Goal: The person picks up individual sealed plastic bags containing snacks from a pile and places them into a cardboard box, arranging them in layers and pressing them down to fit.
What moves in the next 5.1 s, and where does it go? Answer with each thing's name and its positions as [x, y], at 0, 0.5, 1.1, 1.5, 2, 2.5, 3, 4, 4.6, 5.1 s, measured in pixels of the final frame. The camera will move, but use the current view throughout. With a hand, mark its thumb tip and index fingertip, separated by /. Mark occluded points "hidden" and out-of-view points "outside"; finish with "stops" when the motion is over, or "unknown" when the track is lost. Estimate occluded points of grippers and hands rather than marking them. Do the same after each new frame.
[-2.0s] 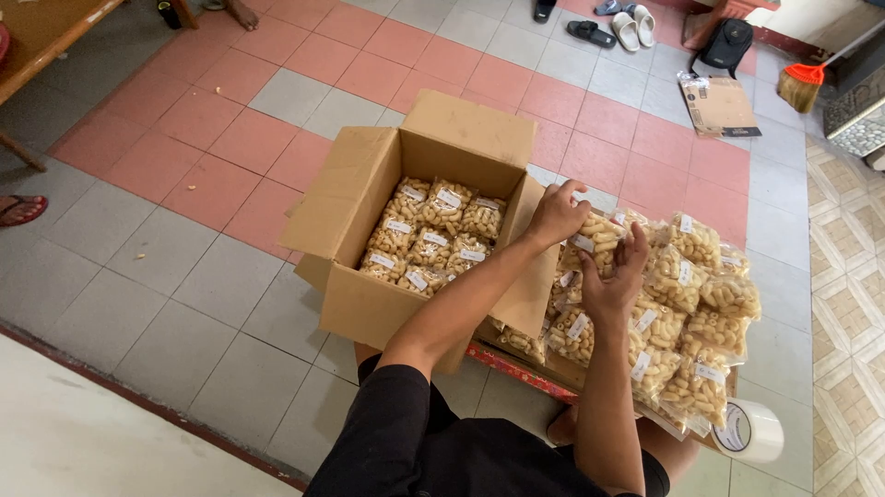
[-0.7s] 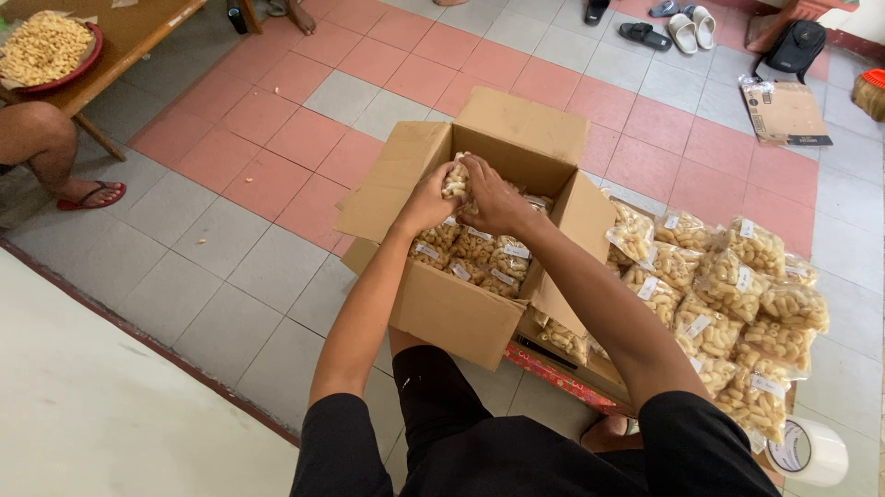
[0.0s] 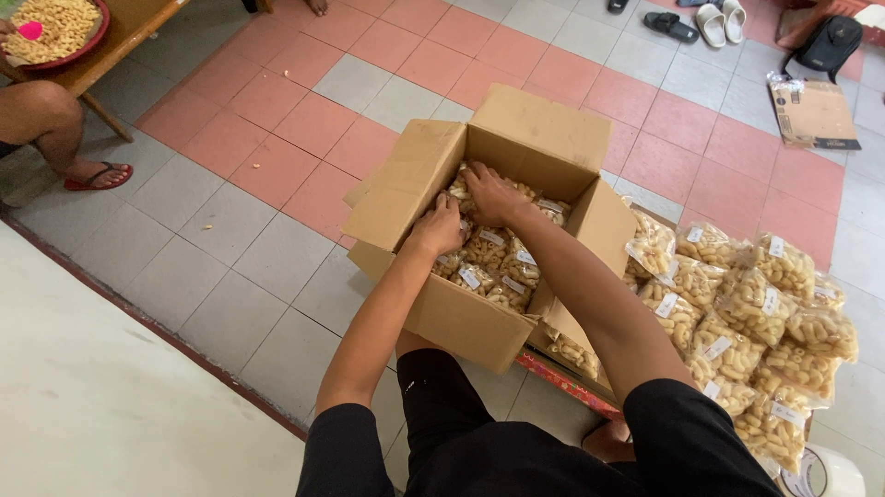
left hand: [464, 231]/[452, 200] [466, 246]/[456, 217] [458, 248]/[451, 232] [458, 252]/[451, 247] [466, 265]/[448, 255] [467, 282]/[463, 260] [461, 288]/[459, 271] [462, 289]/[458, 270] [463, 293]/[461, 272] [467, 292]/[468, 266]
right hand: [469, 215]/[465, 174] [460, 212]/[452, 174] [459, 227]/[453, 176] [460, 227]/[447, 180] [455, 226]/[447, 183] [453, 229]/[447, 191] [454, 226]/[446, 189] [456, 230]/[447, 194] [456, 228]/[449, 192] [473, 181]/[470, 176]

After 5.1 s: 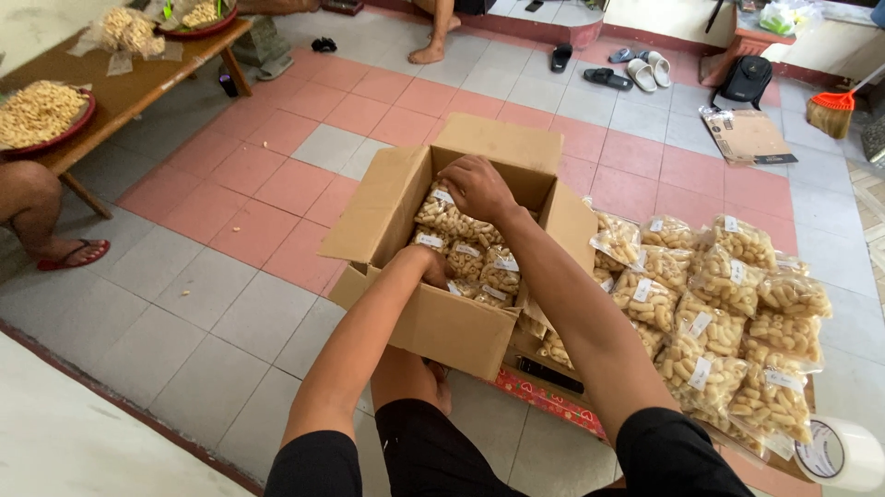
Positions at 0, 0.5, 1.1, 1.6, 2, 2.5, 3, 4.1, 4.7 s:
clear labeled snack bag: [798, 294] [798, 294] [798, 294] [819, 294] [847, 288] [742, 241] [645, 240] [635, 236] [636, 247]
left hand: [450, 301]/[450, 279] [451, 291]/[453, 275] [559, 205]/[562, 203] [813, 326]/[828, 281] [844, 302]/[853, 273] [739, 207]/[739, 211] [644, 210]/[654, 214] [627, 206]/[621, 212] [630, 210]/[627, 217]
right hand: [442, 184]/[439, 180] [630, 274]/[615, 287] [770, 380]/[776, 383] [803, 403]/[803, 404] [818, 419]/[819, 420] [794, 361]/[809, 356] [669, 249]/[680, 257] [643, 242]/[672, 221] [648, 233]/[656, 225]

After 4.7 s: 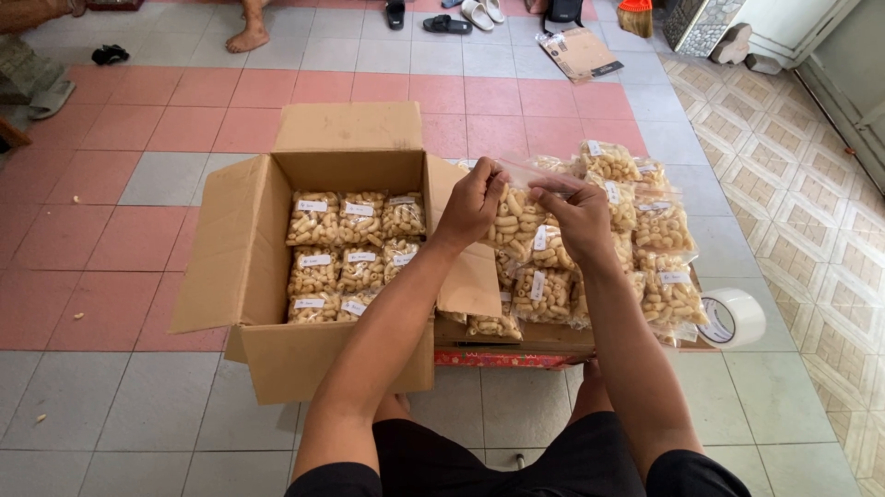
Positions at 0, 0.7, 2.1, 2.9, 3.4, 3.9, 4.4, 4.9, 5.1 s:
clear labeled snack bag: [521, 210] [523, 199] [517, 147] [408, 185] [386, 188] [371, 215] [379, 224] [381, 228] [383, 233]
left hand: [503, 175]/[503, 181] [530, 204]/[519, 184] [499, 165]/[488, 115] unknown
right hand: [527, 195]/[532, 184] [537, 187]/[533, 186] [514, 165]/[520, 146] [401, 202]/[428, 148] [378, 208]/[407, 164] [372, 242]/[397, 204] [386, 251]/[404, 212] [388, 250]/[408, 221] [389, 258]/[414, 232]

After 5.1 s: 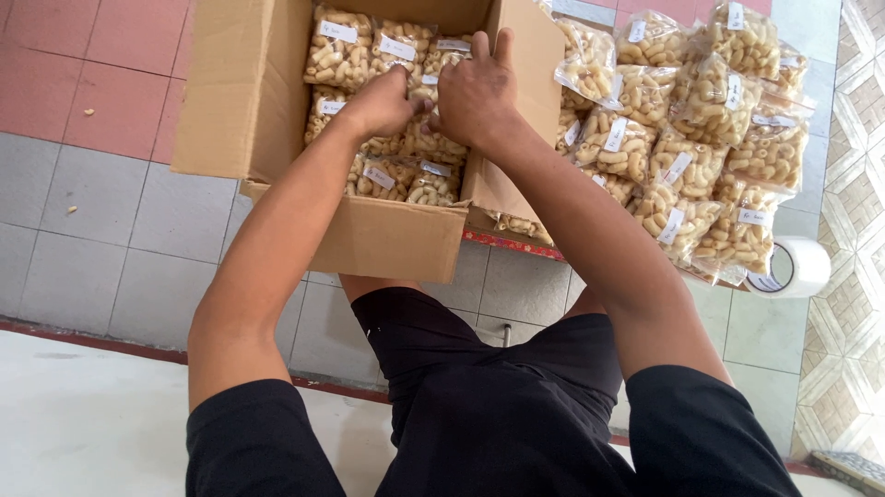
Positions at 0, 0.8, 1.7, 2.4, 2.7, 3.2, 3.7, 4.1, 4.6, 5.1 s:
clear labeled snack bag: [426, 97] [433, 94] [436, 104] [432, 105] [430, 109] [441, 117] stops
clear labeled snack bag: [585, 61] [585, 61] [585, 61] [585, 61] [585, 61] [585, 61] [585, 61] [585, 61] [589, 55] [604, 57]
left hand: [431, 102]/[414, 93] [441, 128]/[421, 86] [429, 140]/[427, 79] [425, 137]/[422, 105] [428, 128]/[415, 93] [528, 66]/[511, 56] [635, 80]/[627, 66] [598, 64]/[587, 70] [583, 29]/[597, 24] [628, 32]/outside
right hand: [426, 126]/[462, 98] [449, 127]/[470, 117] [453, 122]/[462, 109] [442, 118]/[444, 85] [440, 104]/[439, 80] [520, 52]/[532, 65] [672, 53]/[674, 72] [682, 83]/[698, 73] [600, 83]/[602, 79] [660, 32]/[662, 34]

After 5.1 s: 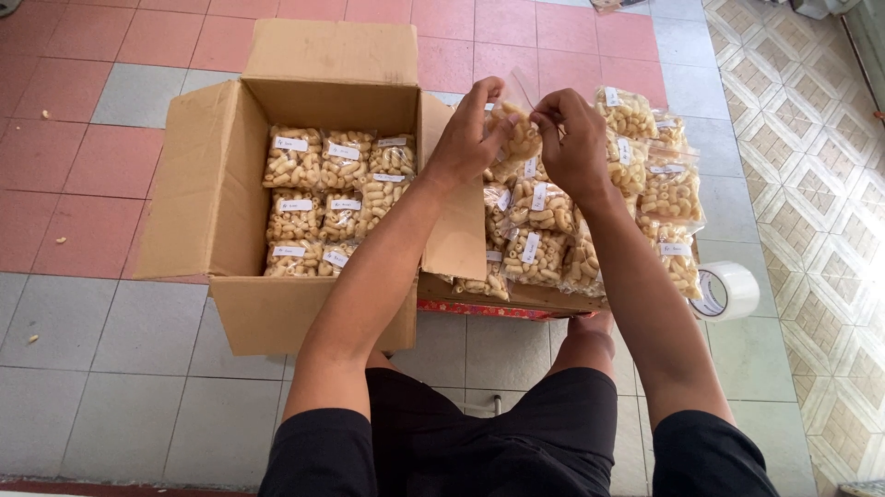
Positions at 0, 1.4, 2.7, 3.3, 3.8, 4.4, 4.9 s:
clear labeled snack bag: [512, 135] [507, 149] [513, 143] [519, 146] [511, 159] [501, 124] [512, 121]
left hand: [515, 116]/[505, 87] [507, 114]/[504, 106] [510, 115]/[506, 102] [524, 139]/[513, 121] [522, 144]/[514, 124] [495, 103]/[478, 90] [496, 102]/[492, 81]
right hand: [539, 112]/[540, 114] [519, 115]/[525, 112] [547, 97]/[545, 103] [554, 92]/[591, 69] [505, 145]/[508, 112] [463, 157]/[534, 91] [484, 149]/[546, 94]

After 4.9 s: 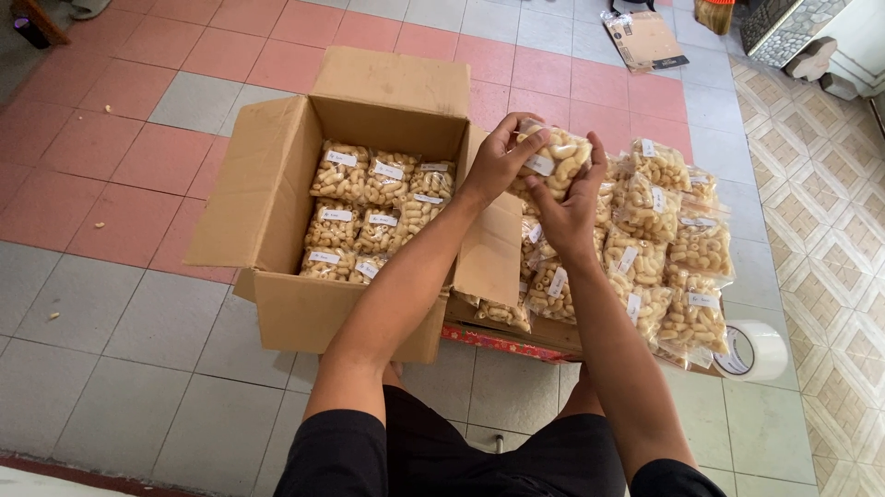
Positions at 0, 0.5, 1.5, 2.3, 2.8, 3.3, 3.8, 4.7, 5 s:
clear labeled snack bag: [555, 160] [575, 153] [577, 156] [572, 127] [409, 160] [365, 226] [382, 215] [382, 221] [386, 227]
left hand: [548, 140]/[545, 120] [564, 185]/[558, 121] [560, 189]/[556, 123] [557, 160]/[550, 90] [408, 185]/[385, 131] [382, 239]/[342, 193] [393, 253]/[374, 197] [367, 228]/[370, 205] [369, 218]/[373, 205]
right hand: [530, 182]/[594, 138] [572, 162]/[605, 139] [578, 168]/[595, 151] [570, 141]/[629, 102] [416, 165]/[426, 139] [370, 213]/[384, 206] [386, 208]/[386, 192] [390, 237]/[386, 197] [392, 226]/[388, 195]

